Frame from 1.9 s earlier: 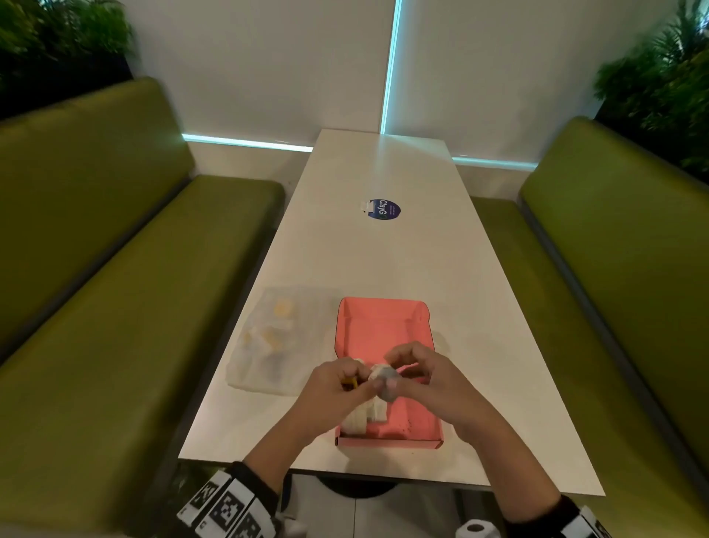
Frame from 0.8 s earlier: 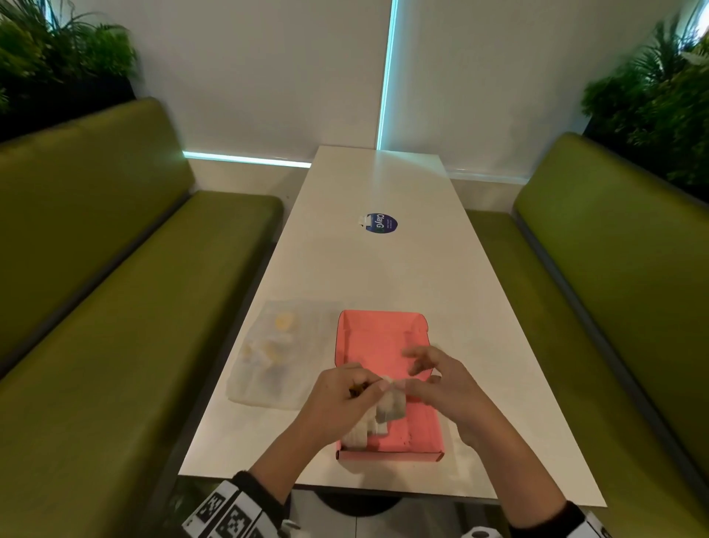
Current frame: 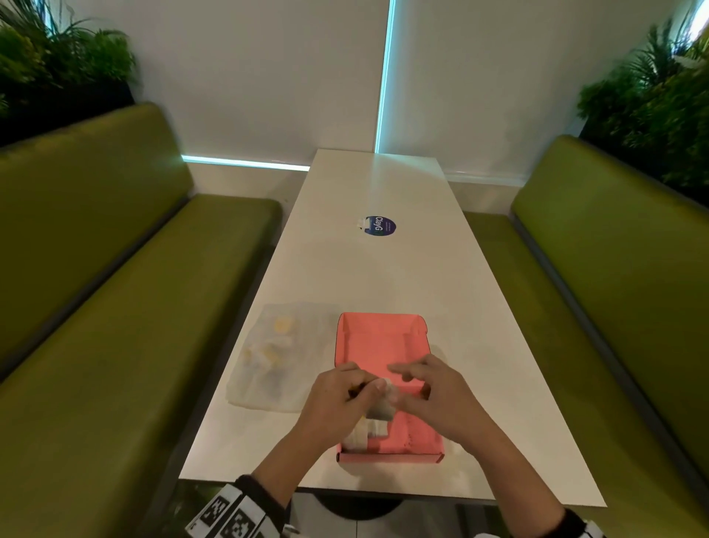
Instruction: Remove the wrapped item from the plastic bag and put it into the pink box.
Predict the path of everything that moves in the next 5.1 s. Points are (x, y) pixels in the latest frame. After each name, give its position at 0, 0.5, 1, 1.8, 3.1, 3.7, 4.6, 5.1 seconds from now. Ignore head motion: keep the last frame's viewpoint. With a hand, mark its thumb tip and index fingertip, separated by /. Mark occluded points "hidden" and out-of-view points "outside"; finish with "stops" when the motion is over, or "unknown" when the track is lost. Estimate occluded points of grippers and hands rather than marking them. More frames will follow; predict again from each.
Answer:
tea bag with yellow tag: (382, 402) (388, 399) (389, 389) (402, 375) (397, 363) (387, 371) (379, 421) (374, 416)
left hand: (381, 380)/(387, 386) (381, 377)/(383, 398) (379, 374)/(378, 386) (373, 377)/(379, 381) (391, 385)/(387, 379) (384, 387)/(389, 386) (352, 434)/(337, 388) (359, 430)/(340, 390)
right hand: (385, 388)/(381, 373) (393, 382)/(399, 396) (382, 402)/(386, 400) (402, 381)/(395, 379) (393, 374)/(394, 379) (382, 389)/(383, 375) (373, 426)/(387, 416) (379, 430)/(379, 429)

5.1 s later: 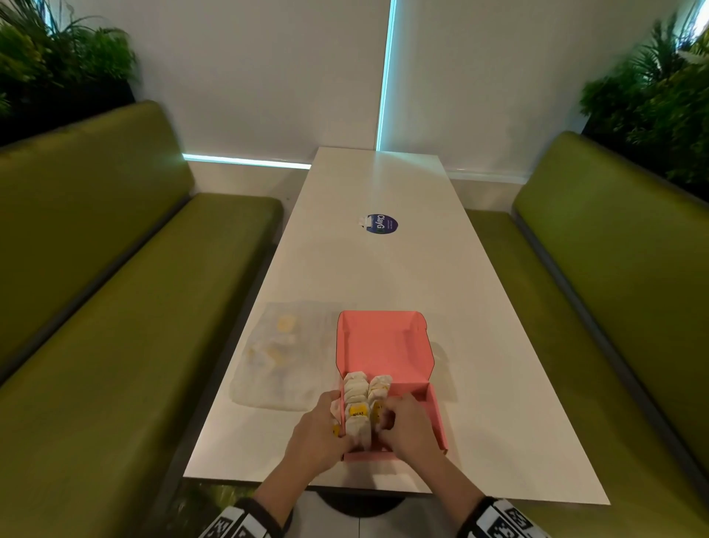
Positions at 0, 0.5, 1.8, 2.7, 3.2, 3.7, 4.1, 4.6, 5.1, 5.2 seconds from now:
tea bag with yellow tag: (336, 419) (335, 420) (334, 423) (365, 383) (382, 394) (373, 399) (390, 423) (377, 399) (372, 389) (370, 389)
left hand: (362, 428)/(344, 389) (363, 432)/(344, 390) (361, 415)/(335, 374) (364, 383)/(369, 384) (354, 372)/(355, 362) (383, 407)/(374, 411) (372, 378)/(371, 352) (380, 396)/(377, 402) (370, 380)/(371, 387) (367, 380)/(368, 390)
right hand: (382, 428)/(382, 427) (375, 425)/(384, 402) (388, 428)/(378, 430) (370, 386)/(378, 373) (394, 388)/(388, 382) (376, 401)/(376, 387) (384, 400)/(388, 401) (382, 387)/(386, 376) (383, 391)/(382, 394) (388, 384)/(389, 389)

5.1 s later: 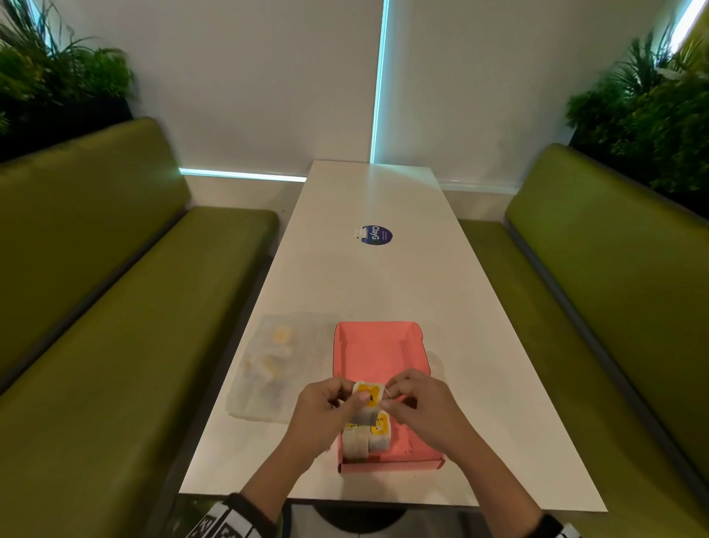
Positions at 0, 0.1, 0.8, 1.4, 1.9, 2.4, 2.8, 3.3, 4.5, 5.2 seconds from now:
tea bag with yellow tag: (368, 399) (366, 399) (373, 395) (370, 387) (367, 385) (375, 378) (391, 391) (382, 437) stops
left hand: (366, 391)/(368, 397) (363, 390)/(364, 400) (371, 397)/(376, 386) (364, 381)/(367, 376) (363, 376)/(365, 380) (372, 393)/(375, 391) (363, 401)/(355, 389) (347, 442)/(331, 407) (348, 394)/(339, 389) (340, 358)/(358, 354)
right hand: (379, 401)/(379, 405) (384, 394)/(385, 399) (374, 395)/(377, 394) (369, 398)/(374, 391) (363, 406)/(367, 399) (376, 393)/(380, 388) (387, 407)/(394, 403) (375, 456)/(384, 445) (381, 431)/(387, 428) (362, 394)/(366, 397)

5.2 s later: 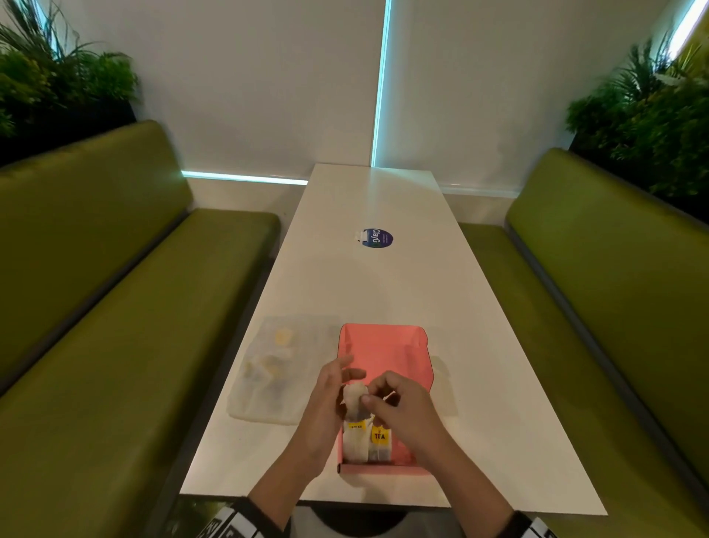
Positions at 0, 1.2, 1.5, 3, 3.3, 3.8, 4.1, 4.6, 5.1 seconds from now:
tea bag with yellow tag: (356, 399) (377, 394) (375, 397) (374, 394) (377, 392) (377, 392) (372, 389) (378, 394) (390, 422)
left hand: (341, 360)/(358, 356) (379, 393)/(381, 391) (373, 392)/(374, 394) (368, 394)/(372, 386) (374, 397)/(379, 388) (371, 389)/(370, 383) (365, 382)/(364, 381) (370, 384)/(370, 383) (364, 413)/(366, 410)
right hand: (362, 396)/(366, 398) (377, 391)/(389, 367) (380, 396)/(380, 391) (376, 405)/(376, 405) (377, 394)/(377, 380) (373, 413)/(376, 398) (372, 414)/(372, 401) (374, 396)/(376, 397) (395, 429)/(403, 427)

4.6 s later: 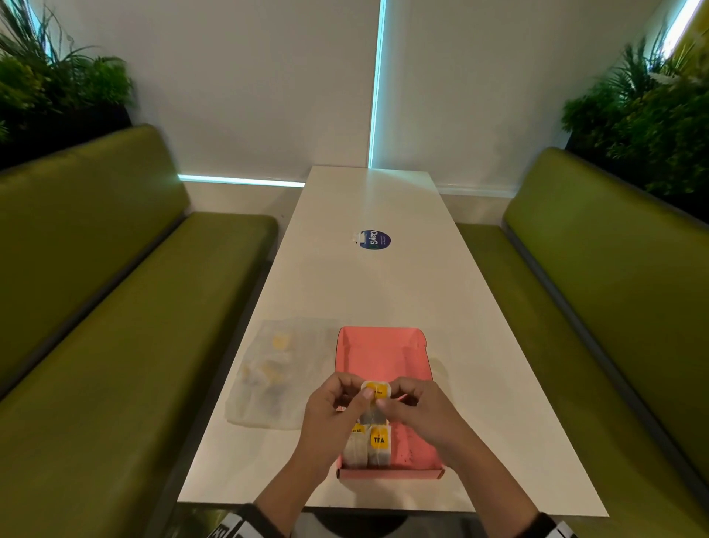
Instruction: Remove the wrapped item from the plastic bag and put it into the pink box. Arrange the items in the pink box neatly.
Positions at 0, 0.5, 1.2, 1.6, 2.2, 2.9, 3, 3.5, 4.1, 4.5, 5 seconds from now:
pink cardboard box: (387, 399) (387, 399) (387, 399) (387, 399) (387, 399) (416, 391) stops
translucent plastic bag: (281, 374) (281, 374) (281, 374) (281, 374) (281, 374) (281, 374) (281, 374) (284, 378) (264, 393) (271, 408) (301, 413)
tea bag with yellow tag: (376, 398) (389, 426) (386, 450) (383, 448) (378, 446) (411, 439) stops
bunch of yellow-tagged tea bags: (269, 368) (269, 368) (269, 368) (269, 368) (269, 368) (269, 368) (269, 368) (269, 368) (269, 368) (269, 368) (293, 413)
left hand: (368, 388)/(368, 387) (363, 417)/(365, 414) (372, 439)/(375, 414) (369, 437)/(371, 425) (348, 438)/(357, 429) (333, 405)/(320, 380) (342, 411)/(329, 384) (286, 404)/(301, 406) (245, 412)/(275, 408) (254, 450)/(257, 401) (276, 449)/(289, 383)
right hand: (372, 400)/(374, 401) (394, 432)/(402, 431) (381, 458)/(399, 455) (383, 457)/(395, 458) (387, 445)/(392, 436) (404, 420)/(403, 411) (406, 420)/(406, 409) (367, 395)/(359, 392) (289, 452)/(286, 427) (284, 423)/(291, 410) (304, 415)/(305, 399)

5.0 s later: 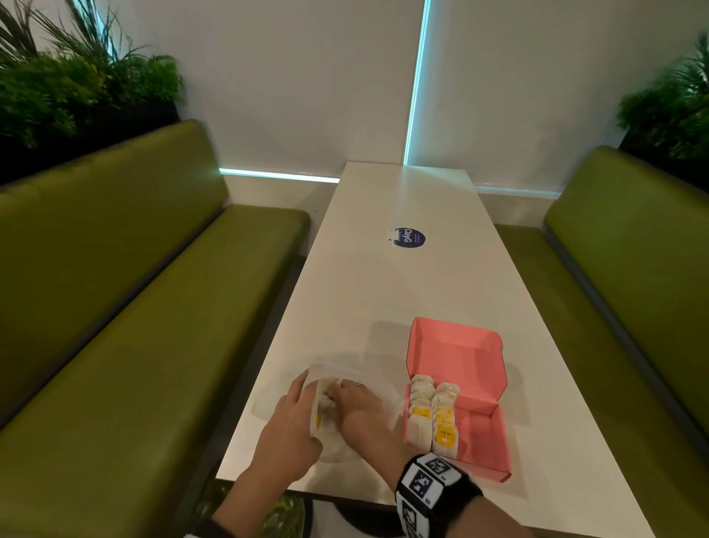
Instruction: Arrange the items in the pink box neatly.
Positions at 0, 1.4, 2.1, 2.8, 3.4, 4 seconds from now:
translucent plastic bag: (338, 405) (333, 409) (332, 384) stops
bunch of yellow-tagged tea bags: (327, 405) (347, 403) (403, 356) (373, 386) (393, 379) (412, 393)
left hand: (310, 438)/(325, 375) (324, 434)/(324, 377) (350, 412)/(343, 411) (389, 381)/(392, 349) (380, 386)/(390, 381) (417, 378)/(424, 385)
right hand: (336, 407)/(337, 392) (340, 427)/(341, 416) (397, 368)/(398, 362) (389, 388)/(390, 343) (429, 366)/(425, 364) (427, 388)/(424, 377)

